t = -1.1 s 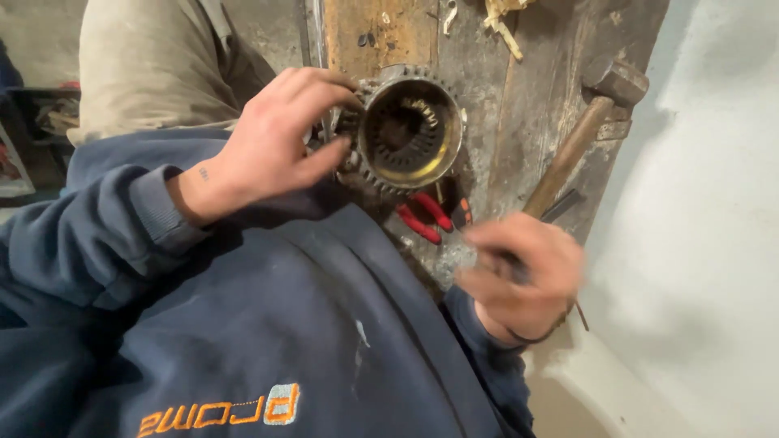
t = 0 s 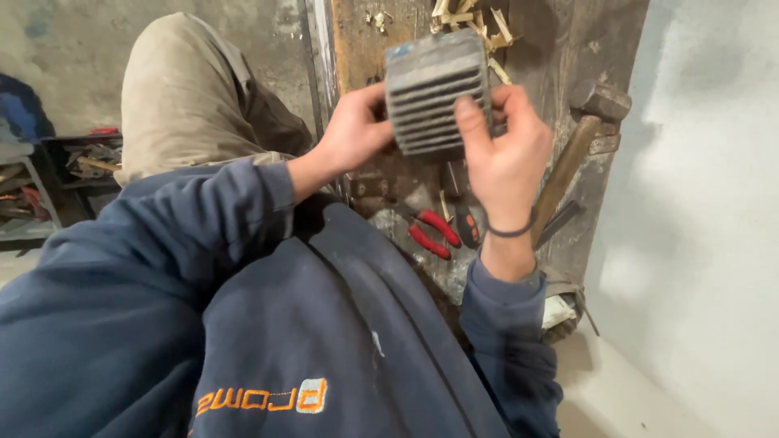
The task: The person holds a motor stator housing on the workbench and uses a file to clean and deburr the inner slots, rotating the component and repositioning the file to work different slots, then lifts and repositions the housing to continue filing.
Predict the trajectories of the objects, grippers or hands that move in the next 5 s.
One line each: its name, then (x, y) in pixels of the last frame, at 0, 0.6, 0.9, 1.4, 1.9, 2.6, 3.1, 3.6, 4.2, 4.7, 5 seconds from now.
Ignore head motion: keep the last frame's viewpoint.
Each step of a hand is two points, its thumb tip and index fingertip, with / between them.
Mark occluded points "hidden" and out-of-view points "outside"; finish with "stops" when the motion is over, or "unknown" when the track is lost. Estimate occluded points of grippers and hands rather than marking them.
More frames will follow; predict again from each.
finned metal stator housing: (438, 95) (466, 87) (467, 86) (472, 88) (464, 90) (469, 87) (416, 127) (394, 167) stops
thin metal file: hidden hidden hidden hidden hidden hidden (488, 184) (461, 209) (421, 183) (432, 184) (427, 181)
left hand: (408, 121)/(413, 103) (430, 96)/(426, 93) (439, 89)/(434, 90) (442, 88)/(446, 73) (434, 94)/(434, 76) (356, 56)/(359, 49) (384, 104)/(395, 42) (362, 181)/(377, 107) (373, 222)/(379, 107) (375, 220)/(387, 109) (374, 220)/(387, 112)
right hand: (457, 101)/(482, 101) (504, 74)/(515, 95) (506, 73)/(514, 94) (511, 72)/(518, 91) (497, 77)/(509, 92) (509, 72)/(511, 84) (371, 177)/(403, 165) (340, 251)/(365, 234) (447, 304)/(413, 272) (496, 296)/(456, 270) (476, 297)/(440, 259)

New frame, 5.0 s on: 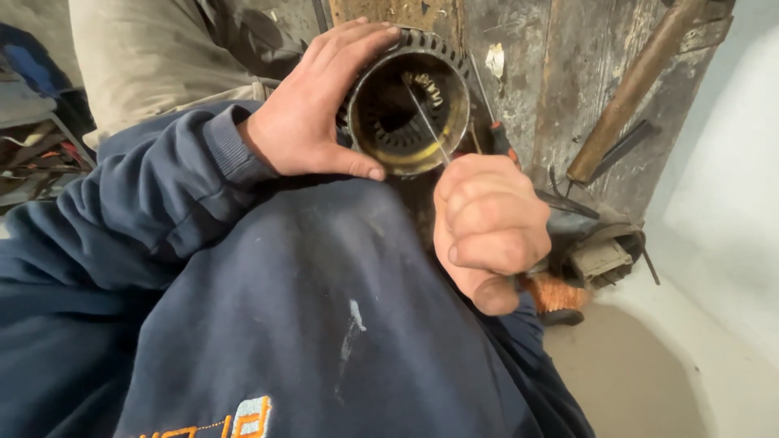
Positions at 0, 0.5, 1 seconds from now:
right hand: (505, 305)/(459, 244) (519, 290)/(464, 236) (431, 147)/(433, 161)

